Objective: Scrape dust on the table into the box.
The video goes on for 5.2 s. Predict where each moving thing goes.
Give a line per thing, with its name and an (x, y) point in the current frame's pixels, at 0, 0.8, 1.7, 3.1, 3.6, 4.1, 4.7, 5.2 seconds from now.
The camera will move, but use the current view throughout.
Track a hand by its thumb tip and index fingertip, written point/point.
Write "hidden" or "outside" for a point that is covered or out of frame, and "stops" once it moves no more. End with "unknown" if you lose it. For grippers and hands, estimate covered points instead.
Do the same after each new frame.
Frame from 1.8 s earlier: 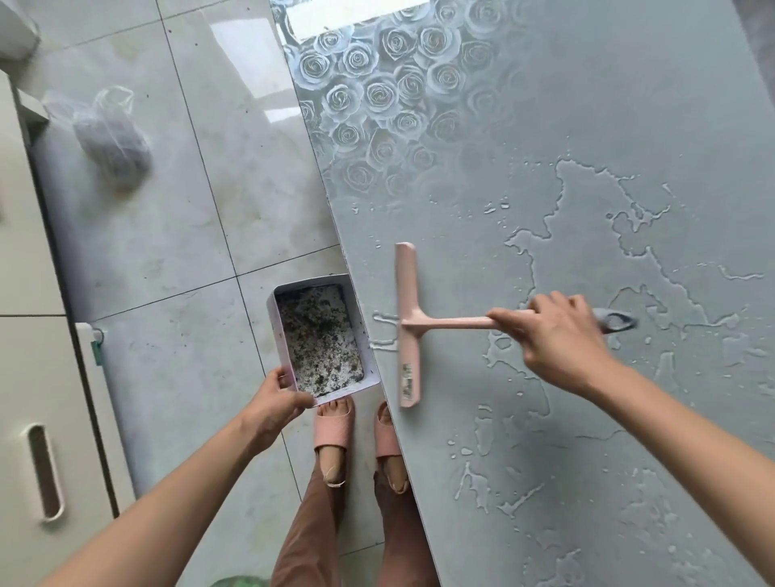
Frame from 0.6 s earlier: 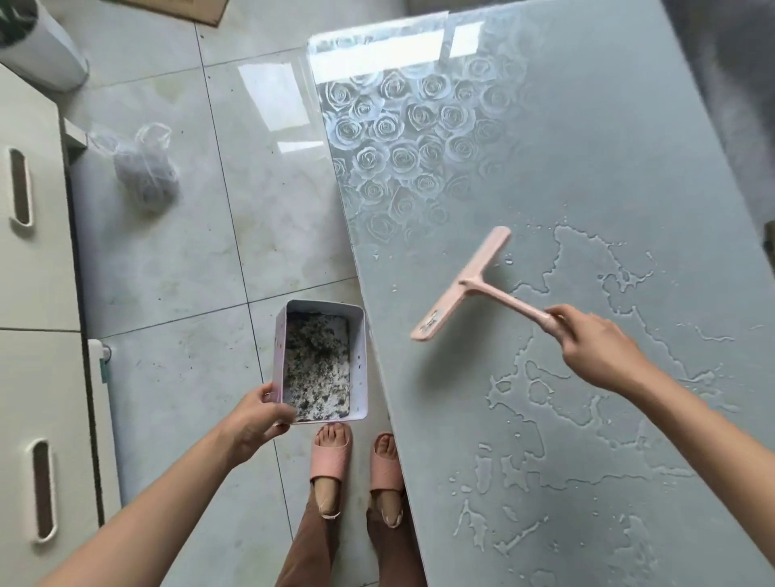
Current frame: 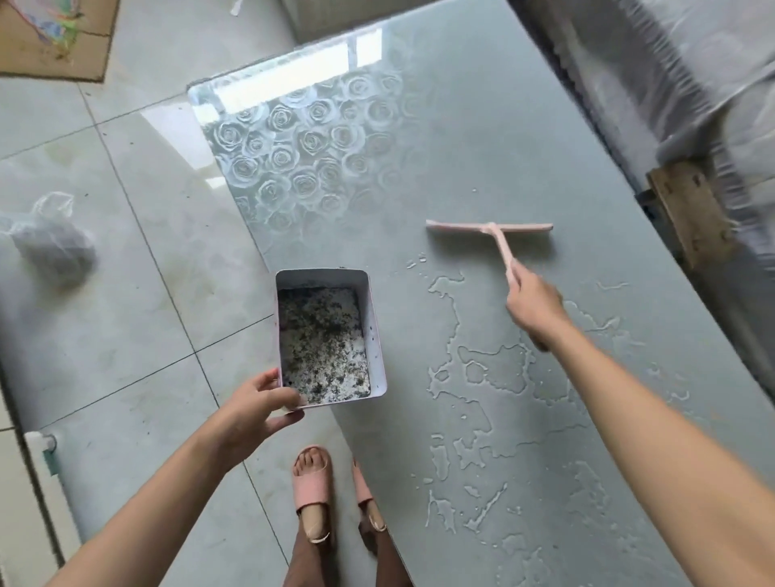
pink squeegee: (501, 244) (585, 276) (613, 401) (549, 419) (531, 405) (503, 444) (463, 400) (431, 392)
lavender rectangular box with dust inside: (328, 338) (407, 336) (450, 371) (417, 374) (347, 377) (286, 392) (295, 418) (295, 421)
left hand: (306, 405)/(306, 381) (372, 391)/(380, 380) (408, 420)/(416, 410) (382, 436)/(393, 424) (310, 434)/(306, 428) (265, 458)/(266, 439) (291, 479)/(279, 459) (293, 482)/(272, 454)
right hand: (514, 281)/(506, 264) (590, 307)/(573, 295) (605, 426)/(590, 423) (527, 419)/(522, 417) (539, 445)/(534, 433) (576, 499)/(556, 478) (522, 396)/(515, 389) (492, 384)/(480, 376)

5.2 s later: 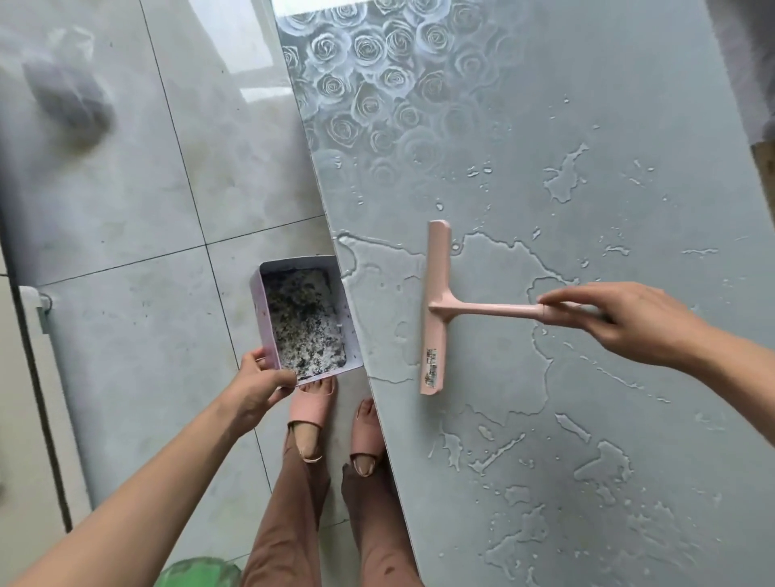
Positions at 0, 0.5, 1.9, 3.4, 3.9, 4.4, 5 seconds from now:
pink squeegee: (472, 309) (413, 303) (383, 263) (398, 255) (381, 259) (345, 273) (366, 245)
lavender rectangular box with dust inside: (305, 321) (306, 317) (295, 288) (294, 264) stops
left hand: (293, 382)/(274, 350) (294, 377)/(276, 348) (284, 348)/(270, 319) (275, 322)/(266, 295) (280, 324)/(269, 297) stops
right hand: (552, 309)/(536, 300) (475, 301)/(462, 293) (448, 261)/(435, 254) (455, 239)/(449, 247) (440, 227)/(432, 239) (394, 242)/(388, 255) (422, 215)/(414, 228)

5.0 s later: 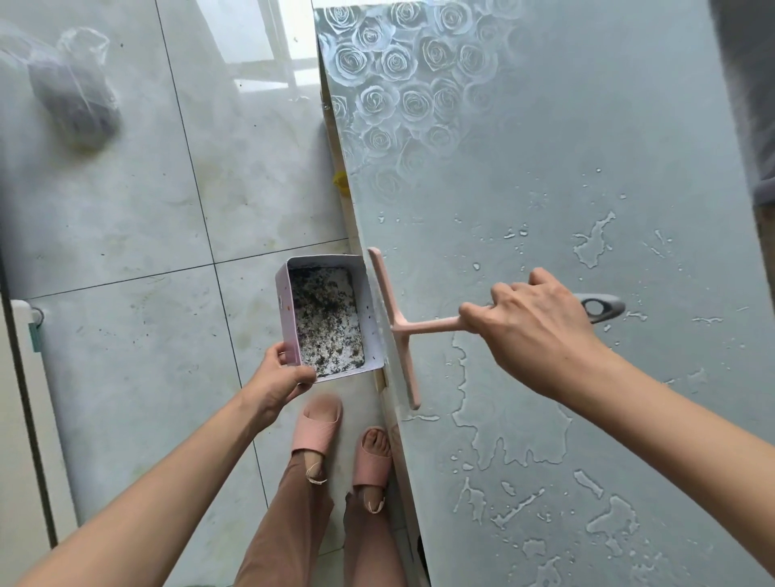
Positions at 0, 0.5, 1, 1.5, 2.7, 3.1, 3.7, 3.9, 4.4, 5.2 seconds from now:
pink squeegee: (426, 326) (425, 182) (416, 315) (523, 240) (609, 347) (654, 360) (727, 224) (680, 247) (644, 361) (604, 436)
lavender rectangular box with dust inside: (328, 317) (323, 320) (297, 322) (319, 328) (374, 356) (420, 372) (471, 337) (471, 323) (473, 330) (344, 357)
left hand: (311, 379)/(299, 347) (299, 380)/(293, 349) (277, 384)/(268, 355) (294, 390)/(287, 360) (343, 433)/(327, 395) (382, 450)/(386, 430) (428, 415)/(437, 392) (429, 399)/(441, 367) (427, 404)/(441, 384) (307, 428)/(308, 411)
right hand: (487, 306)/(474, 313) (472, 220)/(465, 199) (447, 372)/(438, 333) (537, 276)/(526, 282) (621, 375)/(603, 360) (637, 394)/(621, 384) (723, 260)/(706, 250) (668, 283)/(656, 268) (646, 422)/(638, 391) (641, 515)/(649, 527)

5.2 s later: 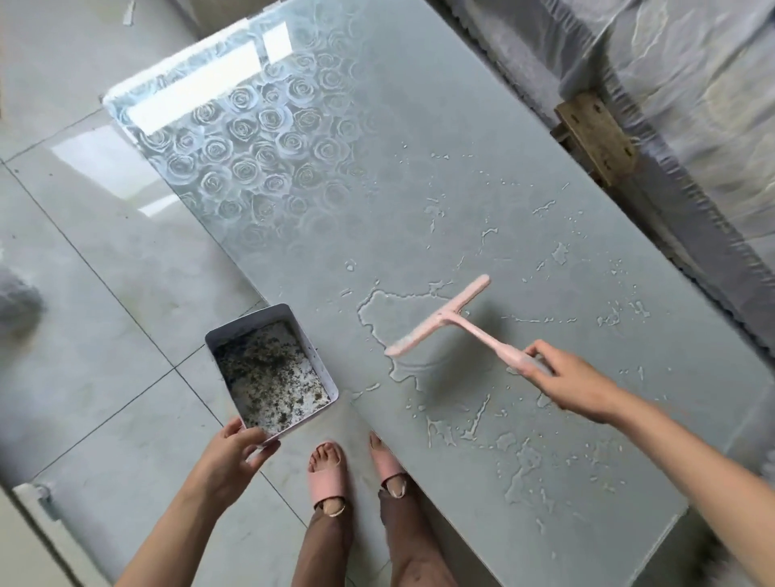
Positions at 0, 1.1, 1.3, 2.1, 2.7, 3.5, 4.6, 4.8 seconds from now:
pink squeegee: (470, 327) (409, 324) (420, 311) (396, 322) (351, 335) (348, 331) (407, 359) (393, 360)
lavender rectangular box with dust inside: (271, 373) (293, 389) (292, 387) (292, 389) (291, 387) (286, 379) (303, 403) (304, 405)
left hand: (267, 438)/(260, 424) (302, 445)/(288, 422) (302, 442)/(284, 418) (303, 446)/(284, 422) (301, 443)/(283, 419) (295, 435)/(280, 411) (313, 457)/(290, 440) (313, 459)/(290, 440)
right hand: (513, 365)/(525, 370) (456, 300)/(463, 301) (467, 282)/(476, 283) (439, 288)/(443, 288) (389, 295)/(400, 294) (371, 294)/(387, 293) (452, 339)/(455, 334) (432, 332)/(432, 328)

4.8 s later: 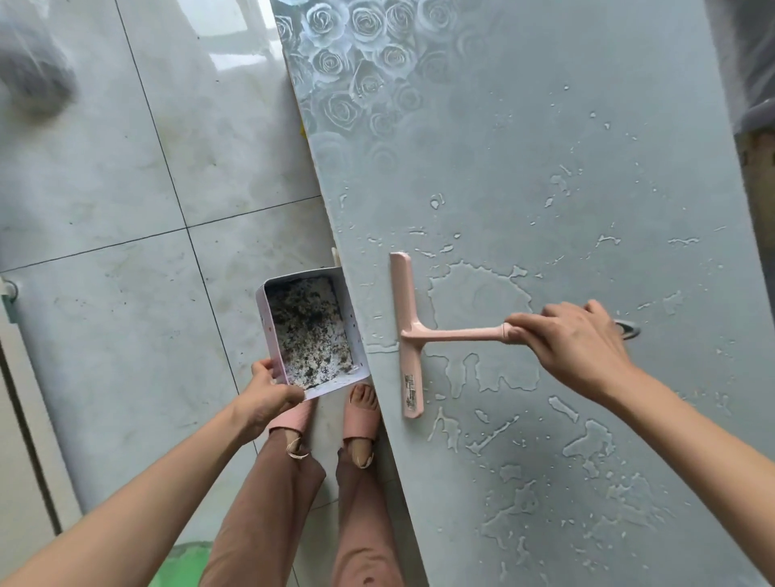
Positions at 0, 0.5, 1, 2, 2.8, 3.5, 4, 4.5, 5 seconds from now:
pink squeegee: (442, 335) (402, 332) (428, 212) (466, 197) (571, 274) (633, 115) (644, 207) (635, 113) (684, 180)
lavender rectangular box with dust inside: (311, 333) (306, 335) (314, 333) (288, 339) (325, 286) (480, 218) (496, 182) (507, 163) (534, 167)
left hand: (298, 395)/(281, 363) (301, 400)/(285, 367) (298, 397)/(285, 367) (256, 420)/(253, 380) (260, 367)/(273, 337) (424, 272)/(439, 251) (448, 245)/(462, 231) (457, 225)/(471, 210) (478, 233)/(495, 218)
right hand: (509, 326)/(506, 321) (462, 320)/(460, 318) (481, 261)/(472, 226) (493, 242)/(484, 234) (580, 337)/(583, 312) (628, 156)/(625, 143) (656, 267)/(645, 246) (640, 167)/(631, 146) (710, 231)/(690, 209)

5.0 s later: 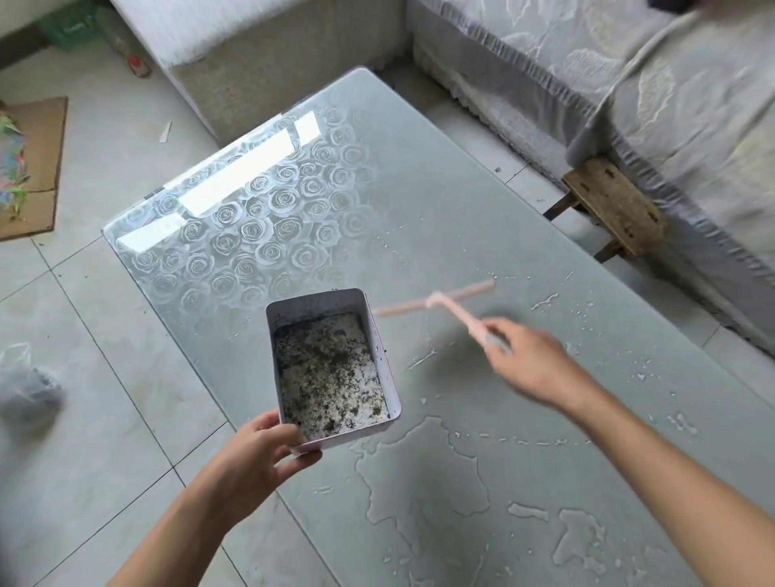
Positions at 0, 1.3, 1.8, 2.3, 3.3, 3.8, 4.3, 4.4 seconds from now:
pink squeegee: (454, 310) (464, 395) (402, 345) (308, 283) (343, 337) (286, 208) (285, 261) (209, 249)
lavender rectangular box with dust inside: (332, 368) (336, 403) (286, 388) (209, 344) (208, 274) (199, 261) (175, 264) (161, 266)
left hand: (306, 445)/(317, 424) (312, 481)/(316, 465) (266, 462)/(257, 454) (176, 413)/(185, 389) (174, 324)/(175, 312) (166, 310)/(165, 300) (143, 312)/(149, 303) (129, 317)/(133, 304)
right hand: (490, 341)/(476, 324) (476, 440)/(465, 420) (431, 381)/(425, 363) (330, 310)/(350, 304) (362, 361)/(363, 351) (308, 224)/(304, 229) (300, 269)/(297, 266) (238, 259)/(228, 256)

